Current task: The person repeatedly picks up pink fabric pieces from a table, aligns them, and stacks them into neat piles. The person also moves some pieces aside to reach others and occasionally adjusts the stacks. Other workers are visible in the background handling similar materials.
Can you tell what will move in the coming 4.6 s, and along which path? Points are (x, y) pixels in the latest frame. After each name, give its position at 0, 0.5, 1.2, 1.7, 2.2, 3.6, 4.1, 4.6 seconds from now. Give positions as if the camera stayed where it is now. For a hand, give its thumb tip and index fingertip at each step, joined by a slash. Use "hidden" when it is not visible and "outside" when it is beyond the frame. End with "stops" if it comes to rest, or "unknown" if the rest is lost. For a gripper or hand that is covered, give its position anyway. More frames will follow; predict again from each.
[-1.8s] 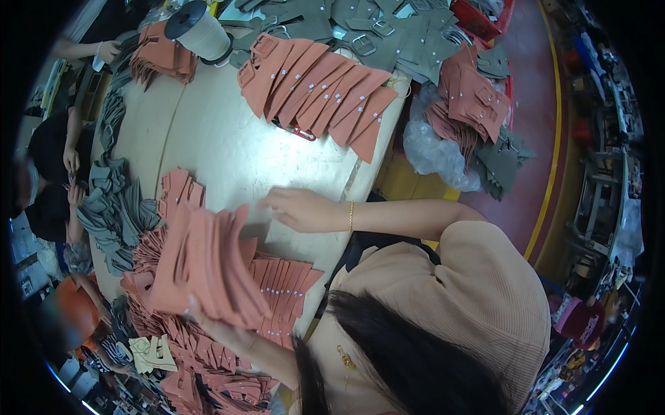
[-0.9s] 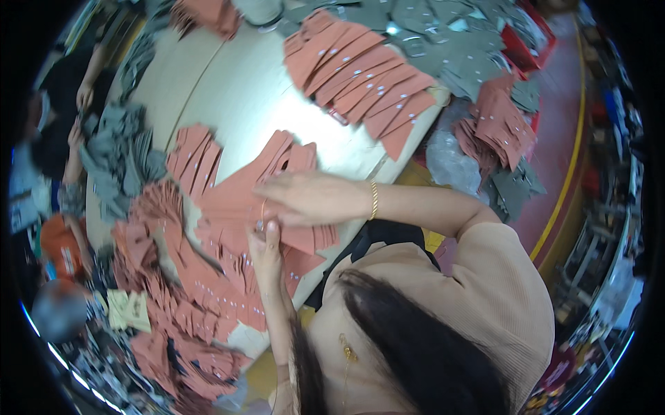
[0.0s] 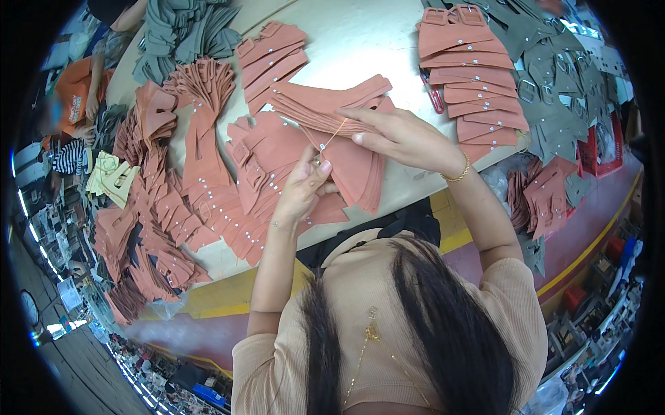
stack of pink slotted fabric pieces: (335, 124) (331, 140) (244, 141) (234, 161) (296, 91) (354, 114) (327, 86) (283, 79)
thin rubber band: (330, 138) (329, 172) (315, 110) hidden hidden (370, 25) stops
left hand: (327, 156)/(333, 142) (318, 147)/(330, 149) (190, 155)/(207, 137) (199, 139)/(217, 121) (236, 117)/(253, 93) (347, 169)/(324, 111) (269, 114)/(305, 111) (267, 105)/(270, 83)
right hand: (359, 139)/(346, 114) (344, 188)/(339, 161) (357, 183)/(360, 175) (358, 74)/(360, 68) (362, 13)/outside (384, 125)/(388, 113) (349, 79)/(354, 45) (384, 130)/(405, 91)

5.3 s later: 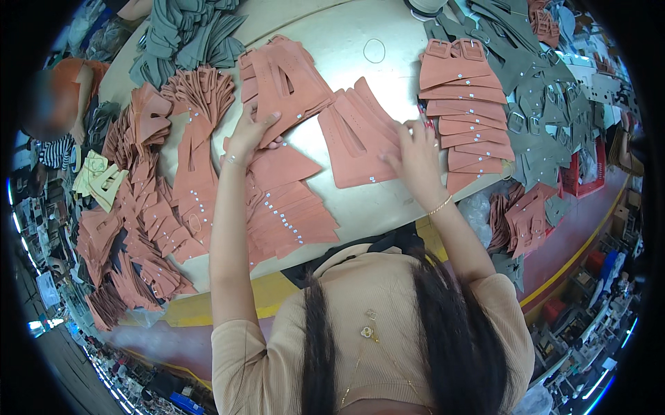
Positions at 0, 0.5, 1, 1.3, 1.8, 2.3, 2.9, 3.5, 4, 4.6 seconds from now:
stack of pink slotted fabric pieces: (289, 88) (285, 81) (287, 73) (285, 72) (285, 69) (284, 67) (283, 68) stops
small bunch of pink slotted fabric pieces: (361, 140) (358, 140) (355, 140) (357, 139) (363, 141) (359, 139) (356, 138) (356, 131) (356, 128) (345, 121)
left hand: (282, 117)/(266, 105) (279, 119)/(246, 84) (279, 109)/(252, 97) (273, 100)/(247, 87) (256, 92)/(247, 90) (265, 96)/(250, 87) (264, 96)/(248, 87) (261, 92)/(247, 84) (262, 94)/(254, 81) (264, 92)/(255, 78)
right hand: (387, 158)/(397, 124) (379, 171)/(390, 134) (379, 171)/(390, 138) (382, 167)/(389, 135) (388, 158)/(395, 146) (390, 153)/(395, 144) (382, 140)/(390, 127) (379, 135)/(386, 122) (379, 124)/(387, 114) (377, 119)/(387, 108)

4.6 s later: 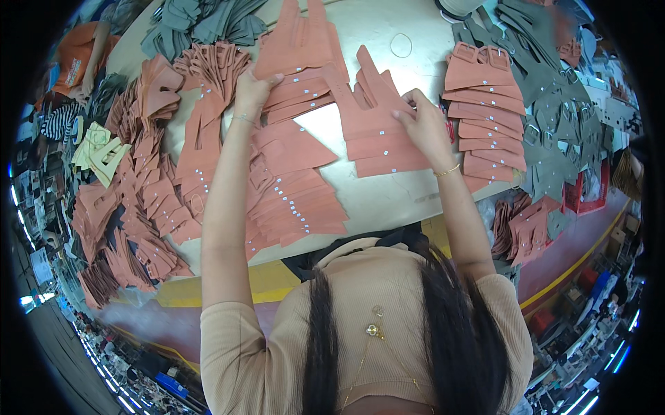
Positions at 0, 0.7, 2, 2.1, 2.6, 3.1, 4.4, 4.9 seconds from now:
small bunch of pink slotted fabric pieces: (372, 112) (373, 110) (374, 113) (373, 113) (373, 114) (373, 108) (378, 87) (383, 47)
right hand: (397, 114)/(408, 104) (398, 109)/(407, 99) (403, 124)/(411, 109) (403, 123)/(412, 109) (399, 129)/(409, 114) (401, 117)/(410, 106) (400, 93)/(403, 80) (412, 39)/(415, 30)

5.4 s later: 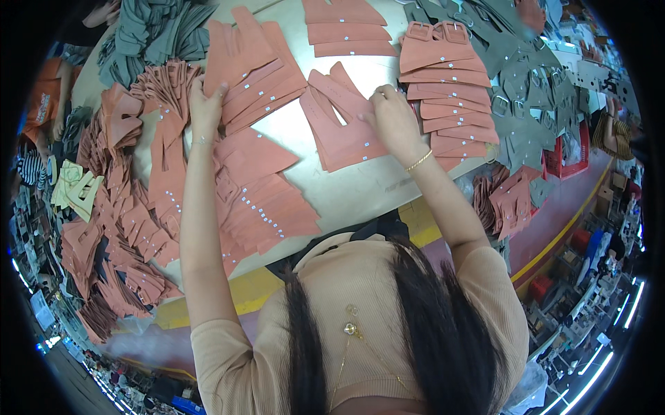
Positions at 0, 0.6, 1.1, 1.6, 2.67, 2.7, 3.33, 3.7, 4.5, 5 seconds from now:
stack of pink slotted fabric pieces: (244, 54) (245, 58) (247, 56) (243, 59) (233, 66) (233, 66) (231, 66) (230, 64) stops
pink slotted fabric piece: (346, 122) outside outside stops
left hand: (225, 83)/(214, 76) (225, 82)/(218, 76) (218, 82)/(219, 77) (216, 76)/(221, 73) (215, 75)/(215, 77) stops
right hand: (364, 115)/(376, 104) outside (364, 137)/(369, 108) (318, 116)/(311, 99) (338, 51)/(343, 35) (354, 53)/(360, 36) (379, 100)/(394, 75) (384, 113)/(398, 87) (392, 144)/(403, 121) (391, 164)/(401, 137)

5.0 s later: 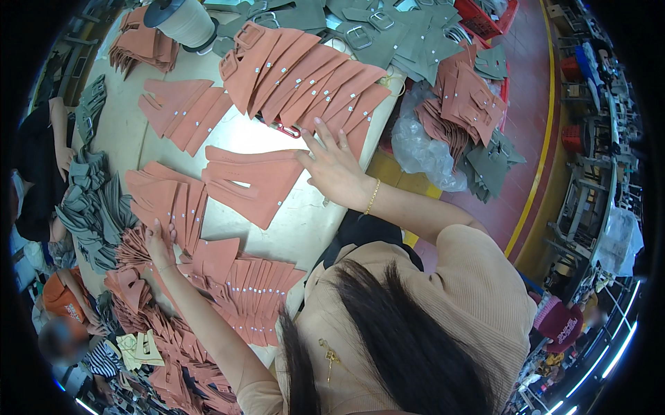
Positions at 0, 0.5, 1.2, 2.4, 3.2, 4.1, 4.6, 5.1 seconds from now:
stack of pink slotted fabric pieces: (160, 199) (160, 200) (152, 201) (167, 198) (167, 198) (167, 198) (167, 198) (172, 188)
pink fabric piece with buckle: (359, 138) (359, 138) (359, 140) (253, 179) (251, 190) (384, 4) (377, 9) (377, 9)
left hand: (155, 219)/(157, 219) (156, 220)/(156, 219) (134, 221)/(134, 217) (228, 200)/(255, 184) (250, 211)/(242, 196) (255, 229)/(248, 219) (207, 239)/(205, 231) (175, 213)/(164, 221)
right hand: (314, 178)/(302, 151) (320, 185)/(309, 158) (369, 105)/(370, 113) (276, 174)/(279, 176) (271, 200)/(260, 200) (387, 7)/(383, 5) (400, 33)/(382, 26) (320, 75)/(308, 76)

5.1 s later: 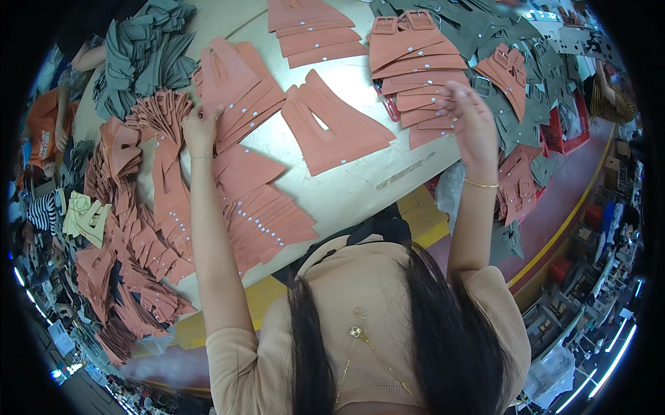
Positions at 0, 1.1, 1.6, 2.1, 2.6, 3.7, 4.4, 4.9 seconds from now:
stack of pink slotted fabric pieces: (234, 83) (232, 82) (225, 86) (217, 116) (227, 97) (226, 91) (228, 91) (229, 84)
pink slotted fabric piece: (303, 12) (303, 12) (290, 7) (187, 82) (221, 85) (216, 79) (217, 79) (219, 74)
left hand: (221, 106)/(201, 108) (224, 108)/(203, 104) (215, 107)/(208, 98) (184, 98)/(209, 101) (197, 98)/(208, 101) (211, 103)/(201, 97) stops
right hand: (457, 92)/(444, 85) (333, 68)/(336, 53) (312, 6)/outside (217, 68)/(221, 58) (248, 82)/(252, 77) (349, 82)/(361, 58) (362, 114)/(369, 95) (371, 141)/(377, 119)

